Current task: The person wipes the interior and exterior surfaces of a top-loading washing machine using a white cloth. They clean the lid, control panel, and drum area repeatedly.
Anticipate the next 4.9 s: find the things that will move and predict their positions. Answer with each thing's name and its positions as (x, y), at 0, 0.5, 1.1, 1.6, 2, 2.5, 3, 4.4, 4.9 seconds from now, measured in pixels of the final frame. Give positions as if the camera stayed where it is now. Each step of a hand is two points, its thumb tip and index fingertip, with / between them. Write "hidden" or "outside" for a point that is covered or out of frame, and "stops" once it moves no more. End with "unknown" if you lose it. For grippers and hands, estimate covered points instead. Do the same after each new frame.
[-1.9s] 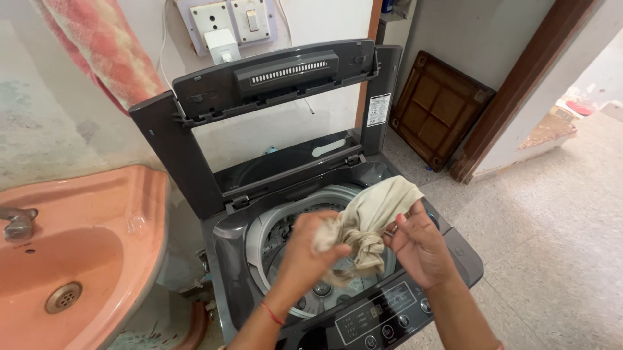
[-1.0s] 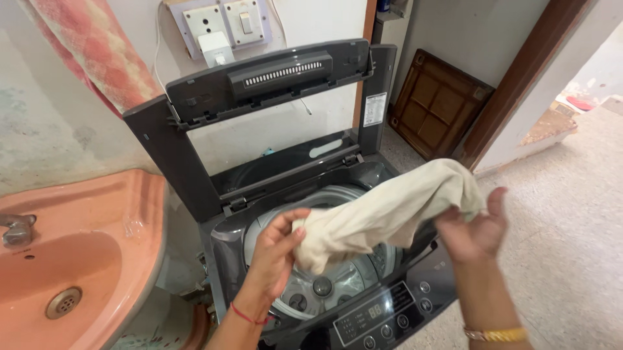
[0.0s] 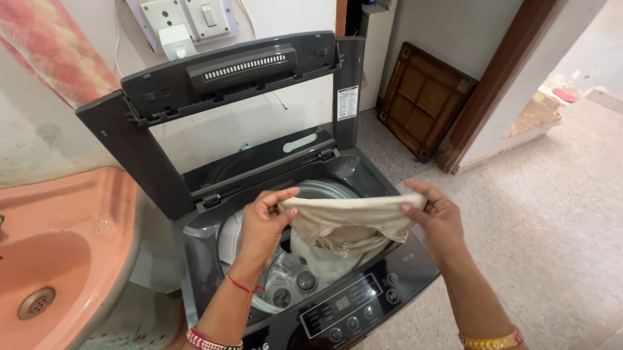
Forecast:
white cloth: (349, 228) (350, 215) (349, 187) (358, 206) (370, 174) (354, 169) (396, 229) (372, 251) (340, 254)
left hand: (296, 213)/(297, 191) (299, 180)/(292, 178) (305, 206)/(312, 198) (338, 207)/(343, 199) (355, 178)/(365, 170) (353, 203)/(359, 204) (360, 209)/(367, 213) (354, 325)/(368, 318) outside
right hand: (402, 207)/(404, 186) (396, 219)/(367, 212) (358, 198)/(339, 157) (369, 190)/(356, 162) (386, 185)/(369, 160) (361, 171)/(351, 169) (413, 236)/(404, 235) (365, 247)/(366, 240) (342, 253)/(336, 239)

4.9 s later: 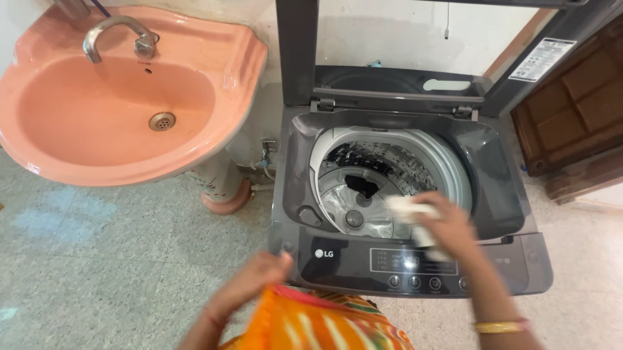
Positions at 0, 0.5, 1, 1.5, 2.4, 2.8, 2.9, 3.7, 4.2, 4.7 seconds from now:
white cloth: (417, 220) (447, 228) (313, 229) (310, 227) (493, 249) (502, 248) (497, 250) (324, 232) (277, 200) (289, 112)
left hand: (288, 260)/(274, 281) (298, 239)/(284, 185) (298, 248)/(295, 183) (298, 242)/(296, 187) (329, 213)/(296, 191) (303, 199)/(299, 194) (299, 200)/(296, 195) (247, 198)/(270, 187) (243, 195)/(256, 190) (293, 186)/(275, 175)
right hand: (420, 220)/(420, 205) (452, 228)/(455, 221) (312, 230)/(315, 215) (317, 231)/(313, 215) (498, 242)/(489, 239) (509, 240)/(498, 238) (501, 239)/(490, 237) (320, 223)/(316, 217) (280, 213)/(273, 202) (294, 121)/(290, 109)

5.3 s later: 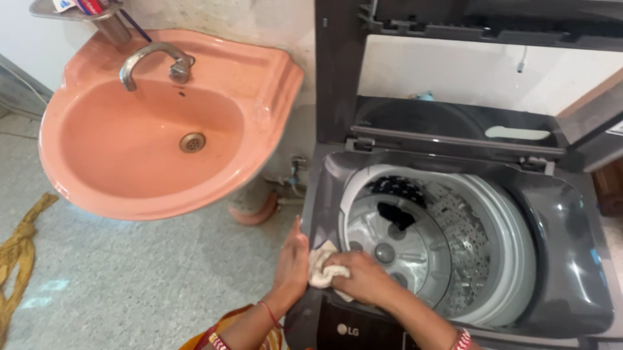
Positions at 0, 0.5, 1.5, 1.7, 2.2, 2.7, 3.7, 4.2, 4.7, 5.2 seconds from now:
white cloth: (325, 267) (337, 264) (338, 153) (376, 160) (420, 174) (377, 152) (495, 176) (444, 164) (339, 162) (326, 158)
left hand: (305, 234)/(297, 217) (323, 237)/(291, 213) (331, 168)/(303, 150) (335, 168)/(303, 151) (338, 166)/(305, 152) (337, 168)/(304, 152) (335, 168)/(306, 157) (330, 160)/(306, 155) (316, 156)/(313, 149) (315, 159)/(319, 151)
right hand: (334, 281)/(326, 267) (340, 290)/(337, 280) (352, 164)/(339, 147) (392, 169)/(379, 150) (435, 183)/(426, 162) (387, 160)/(389, 140) (511, 177)/(506, 166) (460, 173)/(461, 155) (342, 180)/(347, 162) (334, 177)/(336, 159)

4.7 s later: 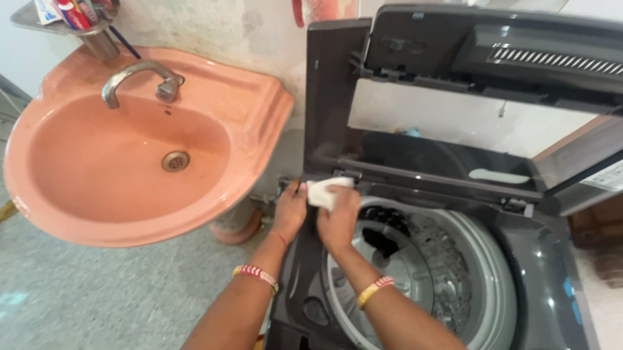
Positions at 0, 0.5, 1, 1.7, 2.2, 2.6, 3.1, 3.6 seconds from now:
white cloth: (326, 192) (312, 188) (294, 312) (295, 200) (310, 306) (313, 303) (317, 304) (324, 319)
left hand: (303, 184)/(300, 176) (302, 187)/(306, 177) (304, 183)/(302, 174) (258, 192)/(302, 191) (317, 202)/(296, 190) stops
right hand: (328, 210)/(333, 192) (320, 208)/(323, 190) (313, 318)/(303, 304) (305, 214)/(296, 199) (319, 315)/(310, 301) (331, 329)/(318, 315) (331, 327)/(318, 308) (332, 320)/(316, 311)

